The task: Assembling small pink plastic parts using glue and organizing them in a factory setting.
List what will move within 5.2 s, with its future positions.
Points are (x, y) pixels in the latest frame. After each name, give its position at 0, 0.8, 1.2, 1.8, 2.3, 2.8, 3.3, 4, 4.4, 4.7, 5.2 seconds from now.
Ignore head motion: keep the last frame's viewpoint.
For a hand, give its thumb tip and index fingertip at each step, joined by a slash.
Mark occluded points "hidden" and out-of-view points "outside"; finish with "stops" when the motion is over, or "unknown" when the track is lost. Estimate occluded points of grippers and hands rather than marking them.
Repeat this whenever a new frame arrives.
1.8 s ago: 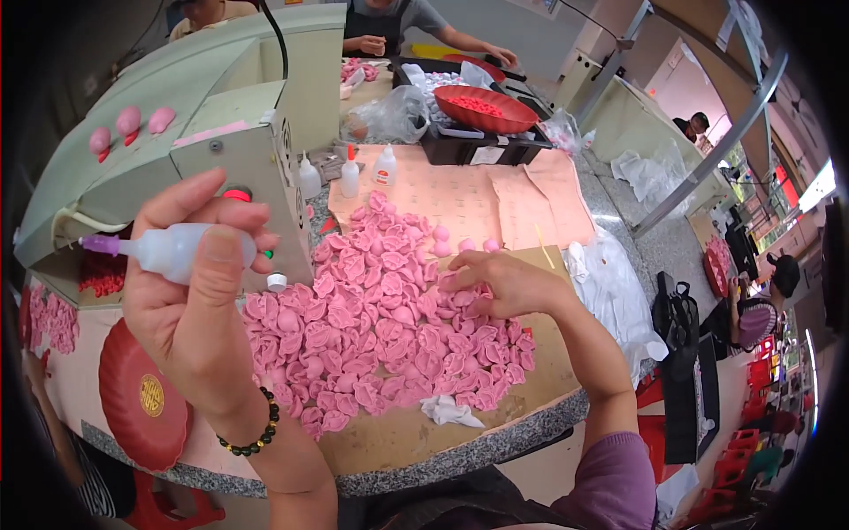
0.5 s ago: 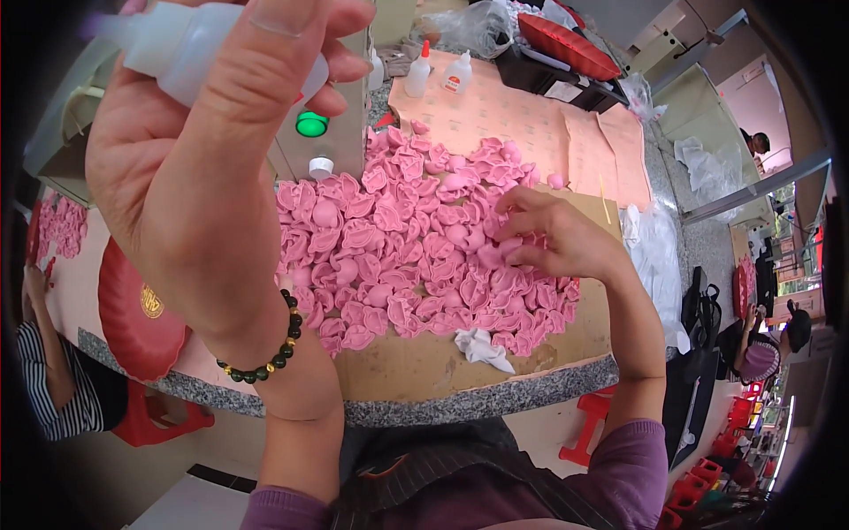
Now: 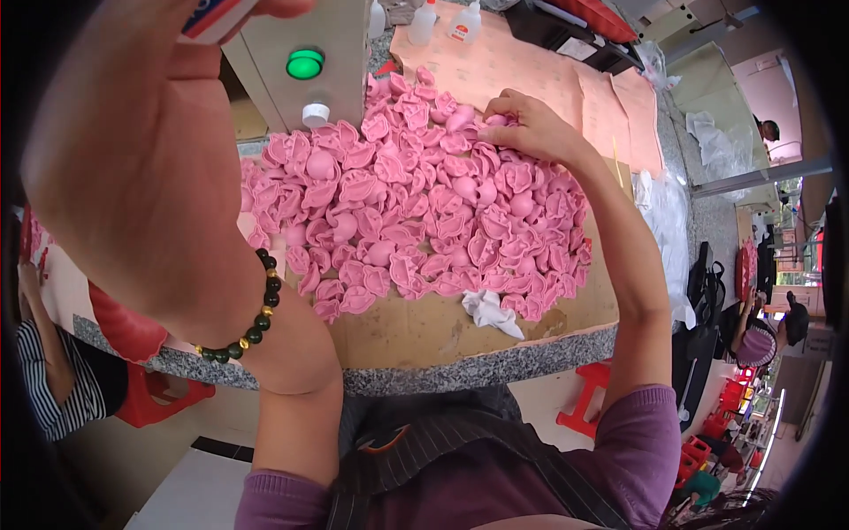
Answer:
glue bottle with purple nozzle: (212, 16) hidden hidden hidden outside outside hidden outside (551, 177) (509, 102) (482, 81)
pile of pink plastic parts: (411, 212) (412, 210) (413, 221) (414, 219) (414, 226) (403, 221) (403, 221) (434, 213) stops
small clear plastic bag: hidden hidden hidden hidden hidden hidden hidden (659, 218) (659, 218) (660, 221) (669, 182)
right hand: (483, 130)/(492, 122) (392, 91)/(386, 72) (460, 191)/(450, 160) (397, 176)/(394, 134) (482, 125)/(466, 118) (501, 175)/(495, 165) (424, 121)/(410, 110) (580, 254)/(581, 240) (638, 244)/(648, 228) (648, 241)/(646, 236) (664, 214)/(667, 212)

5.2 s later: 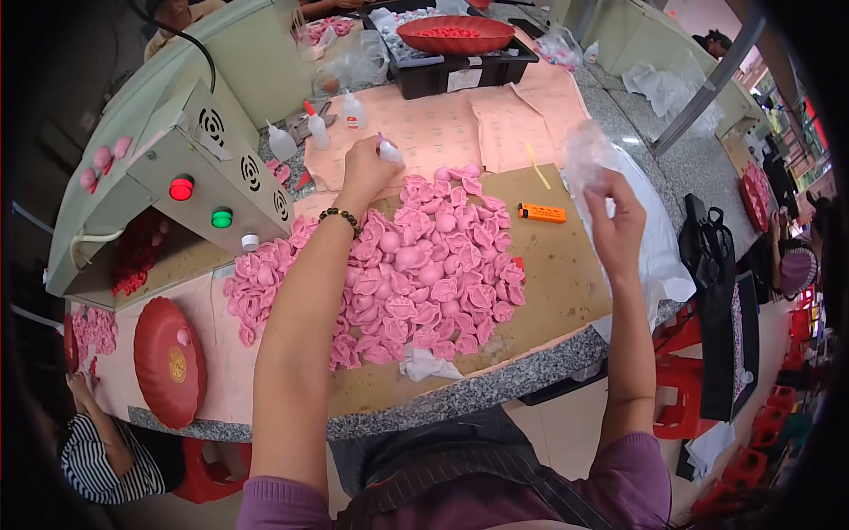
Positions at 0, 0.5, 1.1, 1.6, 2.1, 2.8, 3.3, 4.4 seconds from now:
small clear plastic bag: (588, 159) (499, 210) (471, 218) (371, 266) (359, 275) (353, 278) (339, 266) (321, 271)
left hand: (402, 161)/(394, 148) (379, 176)/(377, 156) (422, 206)/(436, 194) (327, 279)/(323, 265) (318, 294)/(312, 288) (306, 289)/(294, 270) (299, 283)/(290, 256) (305, 285)/(284, 249)
right hand: (591, 194)/(594, 192) (526, 223)/(520, 215) (545, 199)/(545, 188) (387, 160)/(376, 154) (287, 190)/(256, 177) (292, 193)/(265, 186) (309, 182)/(291, 176) (334, 278)/(320, 262)

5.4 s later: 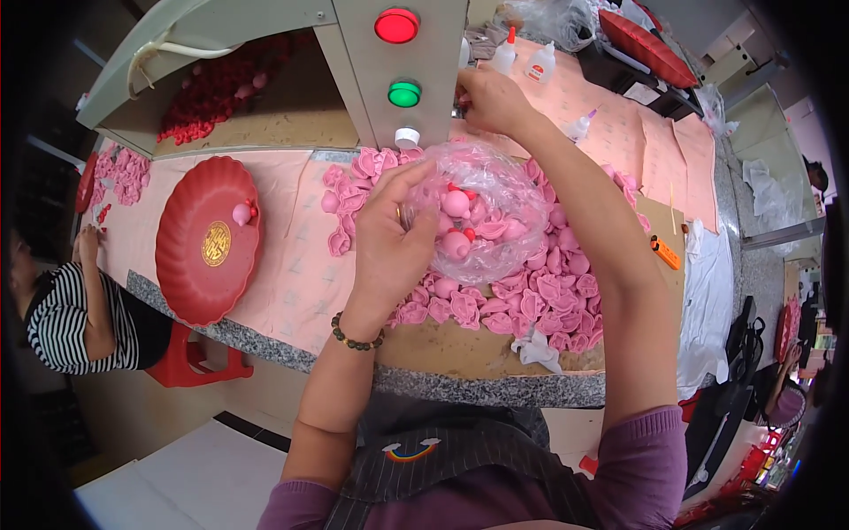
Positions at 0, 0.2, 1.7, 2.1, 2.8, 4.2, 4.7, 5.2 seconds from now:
small clear plastic bag: (480, 212) (480, 214) (478, 234) (478, 234) (478, 234) (469, 202) (479, 208) (470, 210)
pink ball toy with red base: (483, 92) (485, 92) (471, 222) (474, 227) (470, 242) hidden hidden hidden
left hand: (430, 208)/(431, 168) (430, 207)/(433, 167) (460, 226)/(463, 194) (467, 230)/(470, 196) (454, 220)/(462, 210) (400, 211)/(391, 192) (416, 203)/(412, 184) (432, 190)/(432, 173)
right hand: (475, 101)/(466, 90) (492, 100)/(492, 94) (481, 240)/(479, 194) (483, 231)/(485, 190) (481, 252)/(482, 211) (403, 64)/(394, 69) (462, 38)/(450, 47) outside

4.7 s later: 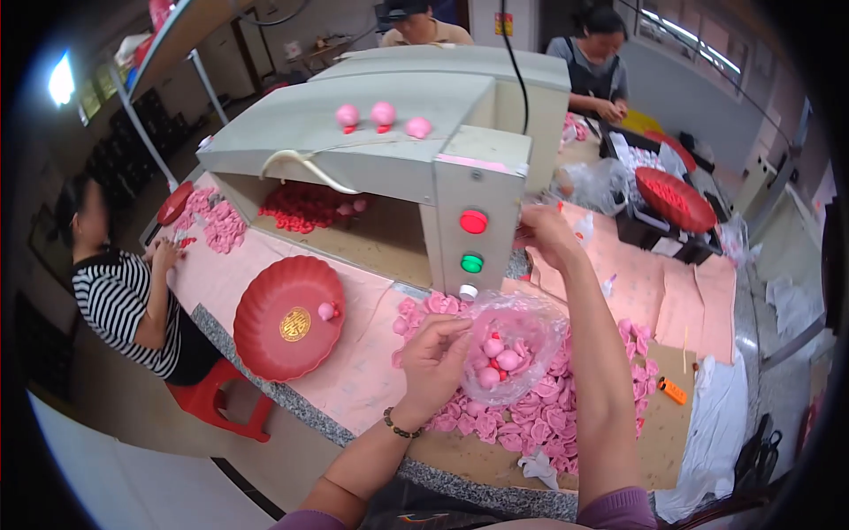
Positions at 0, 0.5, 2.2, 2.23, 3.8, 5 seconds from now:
small clear plastic bag: (511, 347) (505, 348) (492, 337) (493, 336) (567, 280) (536, 240)
left hand: (467, 337)/(466, 324) (480, 330)/(482, 318) (460, 315)/(467, 299) (458, 314)/(467, 299) (456, 396)/(458, 376) (442, 303)/(437, 285)
right hand: (520, 206)/(511, 213) (403, 91)/(413, 75) (515, 314)/(515, 306) (525, 316)/(523, 304) (568, 257)/(567, 249) (531, 271)/(519, 260)

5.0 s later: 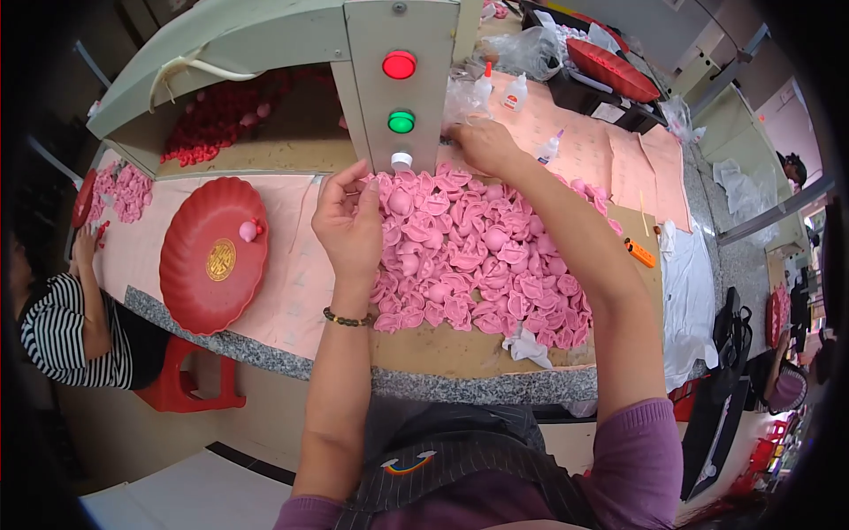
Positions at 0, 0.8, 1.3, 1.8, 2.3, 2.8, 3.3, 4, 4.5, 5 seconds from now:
large clear plastic bag: (521, 53) (521, 53) (519, 49) (521, 38) (516, 23) (526, 31) (517, 29) (549, 22) outside (423, 242)
round brown fruit: hidden hidden hidden hidden hidden (518, 75) (516, 70) (558, 70) (574, 50) hidden
left hand: (375, 182)/(366, 163) (408, 194)/(399, 174) (445, 205)/(446, 180) (435, 208)/(448, 179) (427, 205)/(436, 181) (430, 196)/(434, 172) (432, 207)/(438, 181) (419, 203)/(434, 181) (414, 168)/(462, 159) (362, 264)/(416, 235)
right hand: (466, 142)/(450, 133) (590, 148)/(584, 132) (553, 65)/(566, 60) (557, 15)/(554, 13) outside outside outside outside unknown

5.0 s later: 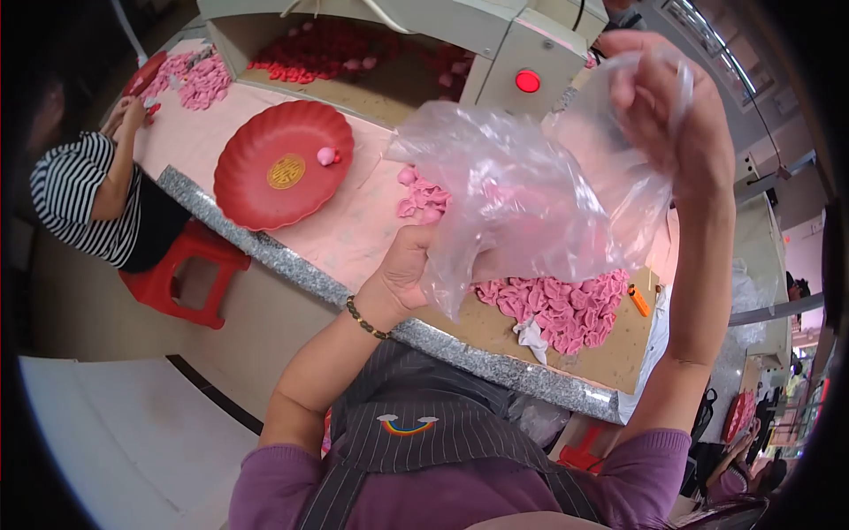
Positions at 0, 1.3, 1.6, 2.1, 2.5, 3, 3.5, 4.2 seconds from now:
large clear plastic bag: (524, 205) (383, 215) (417, 223) (304, 177) (209, 161) (284, 174) (337, 210) (351, 198)
left hand: (444, 216)/(490, 211) (306, 174)/(344, 156) (349, 184)/(388, 165) (291, 138)/(309, 113) (215, 140)/(220, 119) (275, 182)/(290, 136) (325, 195)/(343, 157) (336, 201)/(365, 177)
right hand: (651, 63)/(598, 50) (441, 311)/(410, 279) (436, 185)/(420, 157) (296, 266)/(252, 192) (247, 247)/(228, 245) (321, 233)/(312, 212) (403, 198)/(381, 175) (396, 189)/(399, 165)

